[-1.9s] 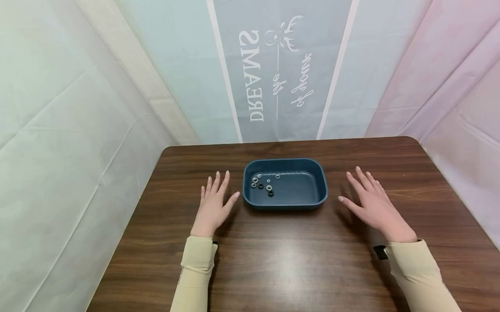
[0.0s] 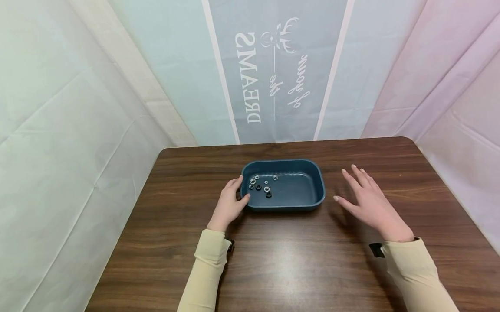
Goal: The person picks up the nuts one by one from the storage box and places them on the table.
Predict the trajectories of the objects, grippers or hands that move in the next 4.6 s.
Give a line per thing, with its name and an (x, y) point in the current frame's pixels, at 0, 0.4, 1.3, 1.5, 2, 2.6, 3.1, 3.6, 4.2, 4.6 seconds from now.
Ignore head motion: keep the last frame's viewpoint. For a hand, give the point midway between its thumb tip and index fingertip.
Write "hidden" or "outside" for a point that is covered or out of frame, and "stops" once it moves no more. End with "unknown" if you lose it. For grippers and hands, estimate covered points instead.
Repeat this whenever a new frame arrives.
right hand: (346, 185) (344, 184) (337, 177) (334, 176) (327, 174) (317, 173) (310, 172) (305, 170) (302, 169) (299, 170)

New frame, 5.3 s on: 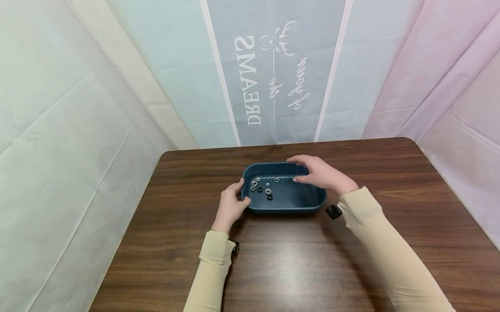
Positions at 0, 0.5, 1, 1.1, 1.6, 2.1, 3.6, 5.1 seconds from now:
right hand: (295, 171) (291, 173) (288, 174) (288, 174) (287, 173) (286, 172) (282, 175) (281, 180)

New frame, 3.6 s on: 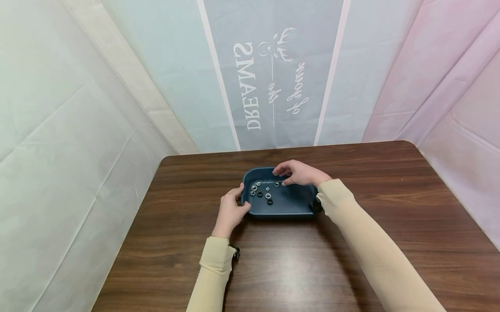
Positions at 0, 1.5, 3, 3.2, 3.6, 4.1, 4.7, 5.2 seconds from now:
right hand: (282, 179) (281, 184) (280, 185) (279, 187) stops

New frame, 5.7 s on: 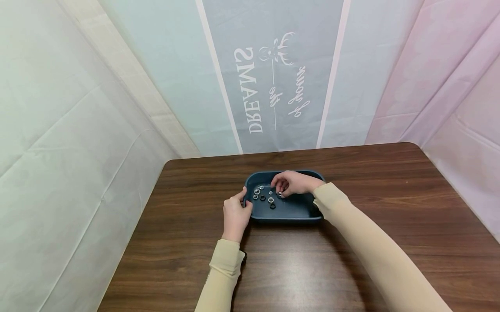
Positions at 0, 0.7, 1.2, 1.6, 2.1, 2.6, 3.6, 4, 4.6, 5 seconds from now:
silver metal hex nut: (280, 194) (280, 191) (280, 188) (282, 184) (286, 179) (292, 177) (311, 172) (323, 171) (331, 172) (332, 175)
right hand: (281, 193) (280, 189) (280, 185) (282, 183) (286, 177) (294, 175) (313, 170) (325, 169) (334, 170) (336, 172)

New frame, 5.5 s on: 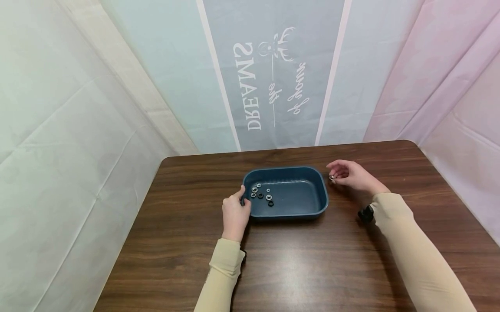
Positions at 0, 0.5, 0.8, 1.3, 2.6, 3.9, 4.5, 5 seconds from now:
right hand: (336, 175) (336, 178) (333, 179) (332, 180) (333, 178) (337, 174) (332, 169) (326, 167)

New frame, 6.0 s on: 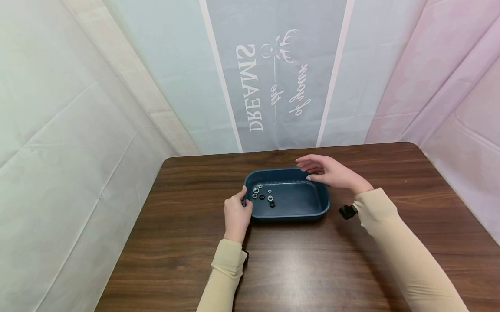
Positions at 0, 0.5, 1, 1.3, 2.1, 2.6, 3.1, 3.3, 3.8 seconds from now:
right hand: (307, 170) (297, 172) (289, 175) (285, 175) (278, 178) (276, 178) (275, 181) (275, 182) (274, 187)

